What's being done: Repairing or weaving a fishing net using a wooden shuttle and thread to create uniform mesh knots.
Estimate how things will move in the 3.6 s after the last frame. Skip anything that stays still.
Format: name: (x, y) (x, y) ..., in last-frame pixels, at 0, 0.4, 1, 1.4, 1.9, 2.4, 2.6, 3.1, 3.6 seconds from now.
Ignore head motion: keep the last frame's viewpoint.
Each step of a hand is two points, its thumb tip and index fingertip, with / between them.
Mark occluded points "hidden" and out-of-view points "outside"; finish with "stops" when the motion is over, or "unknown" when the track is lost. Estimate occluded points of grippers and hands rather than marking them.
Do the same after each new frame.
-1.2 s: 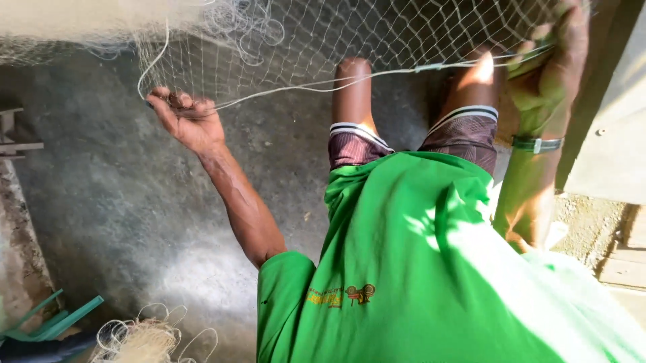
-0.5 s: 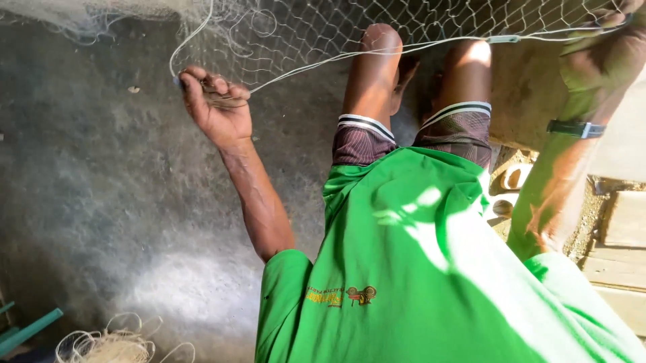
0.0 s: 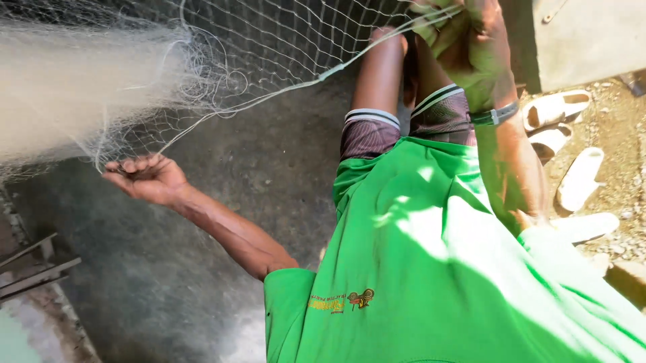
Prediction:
white mesh fishing net: (283, 55) (288, 42) outside outside outside outside outside outside (256, 57)
left hand: (107, 178)/(108, 165) (82, 154)/(88, 143) (88, 157)/(96, 143) (105, 185)/(111, 172) (99, 184)/(106, 171) (100, 165)/(108, 150) (161, 114)/(185, 84) (246, 99)/(267, 67) (187, 145)/(198, 123)
right hand: outside (448, 49)/(431, 15) outside outside outside outside (420, 0)/outside (346, 18)/(322, 29) outside/(333, 6)

